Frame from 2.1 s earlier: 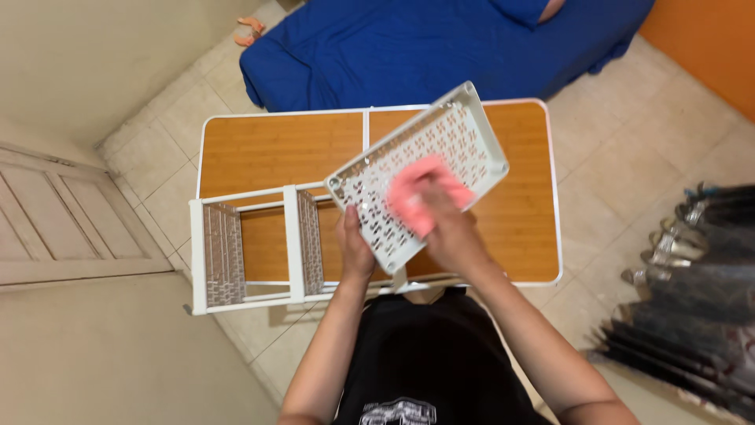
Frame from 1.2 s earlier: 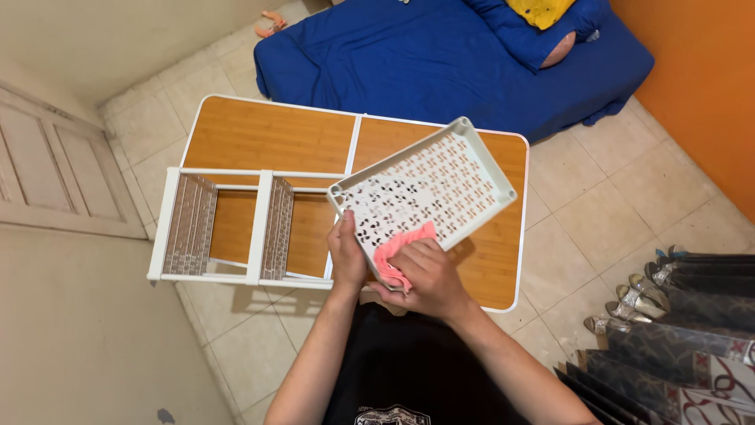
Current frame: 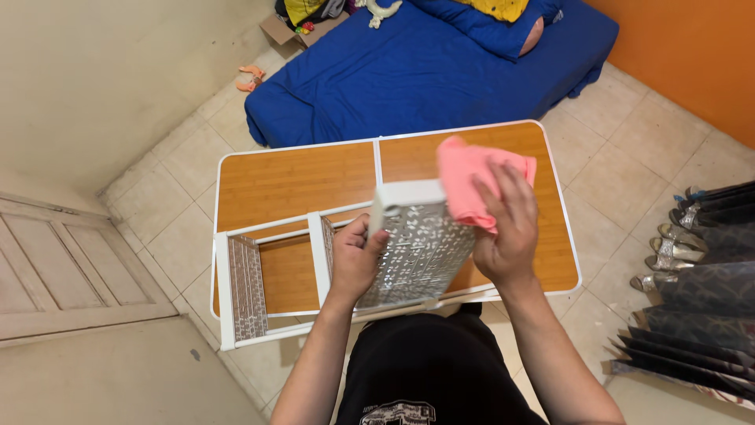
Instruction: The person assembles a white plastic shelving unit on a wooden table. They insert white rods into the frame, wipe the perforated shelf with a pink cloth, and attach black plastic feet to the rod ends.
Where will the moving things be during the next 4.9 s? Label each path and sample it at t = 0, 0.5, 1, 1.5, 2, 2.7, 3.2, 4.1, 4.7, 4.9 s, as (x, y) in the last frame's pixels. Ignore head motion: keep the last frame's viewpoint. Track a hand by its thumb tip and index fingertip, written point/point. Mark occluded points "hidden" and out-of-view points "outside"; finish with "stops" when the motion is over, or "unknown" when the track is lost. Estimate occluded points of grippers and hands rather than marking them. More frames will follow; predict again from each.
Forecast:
white perforated shelf tray: (419, 246) (435, 247) (421, 243) (414, 258) (378, 237) (391, 251) (379, 217) (375, 253) (363, 246) (373, 253)
pink cloth: (478, 179) (410, 177) (478, 189) (449, 153) (374, 278) (416, 169) (390, 192) (369, 221) (373, 276) (401, 197)
left hand: (389, 228)/(392, 228) (386, 219)/(406, 210) (345, 217)/(383, 215) (412, 243)/(424, 223) (316, 226)/(377, 214) (384, 244)/(394, 215) (328, 219)/(348, 192) (337, 251)/(367, 195) (351, 216)/(374, 189) (386, 192)/(405, 166)
right hand: (471, 206)/(473, 176) (397, 233)/(395, 190) (471, 196)/(450, 190) (452, 199)/(448, 170) (394, 319)/(375, 306) (406, 226)/(416, 171) (386, 239)/(383, 190) (373, 255)/(355, 233) (387, 291)/(381, 274) (404, 218)/(401, 188)

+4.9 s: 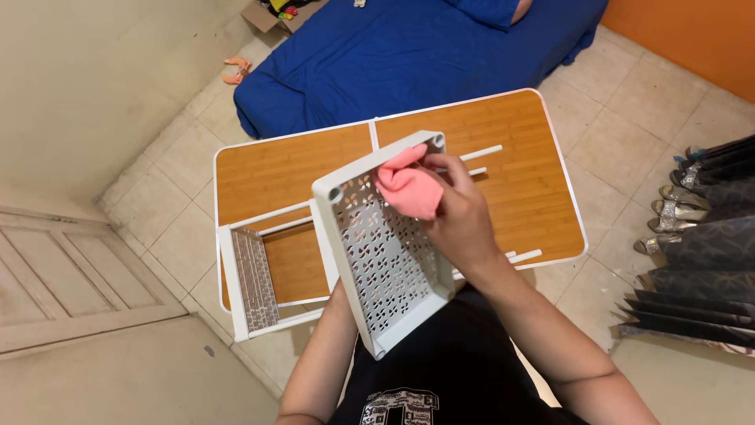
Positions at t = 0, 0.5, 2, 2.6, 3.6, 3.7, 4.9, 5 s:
white perforated shelf tray: (383, 242) (425, 244) (381, 187) (366, 201) (442, 148) (469, 156) (531, 169) (529, 169)
pink cloth: (409, 184) (503, 161) (448, 166) (422, 200) (443, 231) (454, 233) (441, 226) (441, 226)
left hand: (394, 179)/(413, 152) (413, 194)/(424, 194) (342, 204)/(358, 189) (307, 215)/(335, 192) (460, 251)/(466, 238) (463, 238)/(469, 229) (493, 236)/(480, 209) (493, 238)/(478, 216)
right hand: (413, 205)/(409, 175) (483, 158)/(485, 151) (429, 195)/(429, 162) (411, 225)/(411, 200) (500, 212)/(476, 201) (522, 205)/(501, 192) (513, 221)/(507, 220) (510, 224)/(504, 222)

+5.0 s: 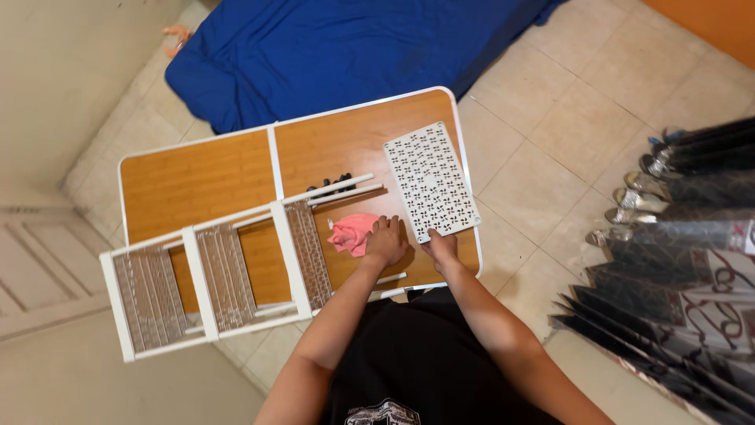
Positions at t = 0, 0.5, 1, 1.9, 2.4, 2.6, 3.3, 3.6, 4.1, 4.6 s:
white rod: (399, 290) (399, 290) (352, 292) (357, 293) (361, 291) (361, 286) (360, 291) (358, 292) (366, 279) (365, 284)
left hand: (406, 245)/(395, 220) (349, 249)/(346, 236) (311, 267)/(306, 244) (329, 296)/(326, 287) (324, 290)/(321, 283) (323, 293)/(322, 285) (323, 289)/(322, 282) (322, 290)/(322, 287) stops
right hand: (429, 228)/(427, 223) (424, 230)/(424, 232) (342, 293)/(340, 273) (327, 306)/(328, 293) (322, 300)/(330, 290) (322, 302)/(327, 293) (322, 300)/(333, 294) (321, 301)/(333, 294) (338, 276)/(356, 286) (336, 277)/(354, 286)

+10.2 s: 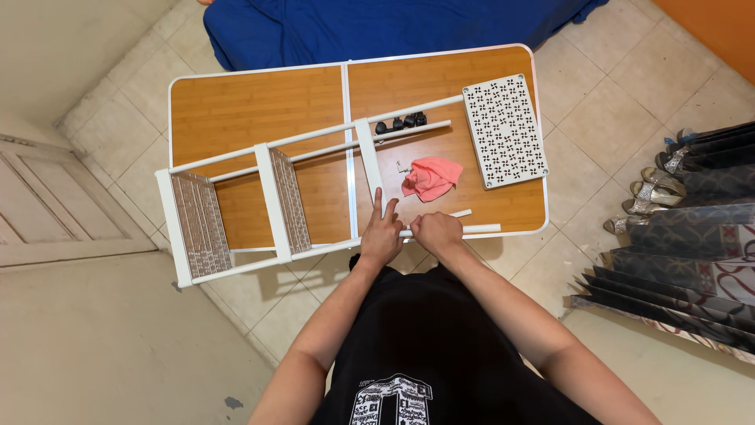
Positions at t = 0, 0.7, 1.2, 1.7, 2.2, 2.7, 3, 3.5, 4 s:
white rod: (449, 231) (445, 216) (446, 221) (446, 221) (446, 220) (446, 221) (447, 222) (448, 210) (456, 182)
right hand: (417, 218)/(426, 231) (414, 213)/(424, 222) (415, 214)/(427, 226) (412, 215)/(425, 226) (409, 233)/(414, 228) (417, 233)/(412, 227) (418, 229)/(415, 226) (422, 227)/(412, 221) (445, 194)/(443, 184)

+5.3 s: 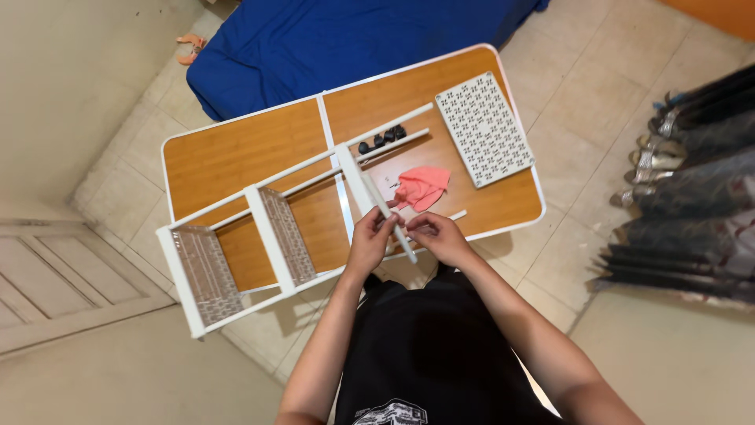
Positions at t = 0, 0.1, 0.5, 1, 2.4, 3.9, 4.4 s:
pink cloth: (421, 188) (421, 188) (414, 187) (423, 194) (369, 224) (371, 256) (382, 237)
white rod: (390, 218) (391, 216) (386, 202) (374, 194) (371, 254) (371, 212) (391, 171)
left hand: (396, 219)/(399, 204) (397, 214)/(399, 199) (392, 212)/(391, 196) (374, 201)/(392, 208) (337, 254)/(313, 218) (363, 256)/(374, 249) (350, 263)/(370, 241)
right hand: (413, 234)/(412, 228) (415, 222)/(413, 213) (412, 208)/(392, 199) (436, 182)/(438, 181) (373, 189)/(368, 204) (349, 215)/(346, 227) (381, 160)/(375, 171)

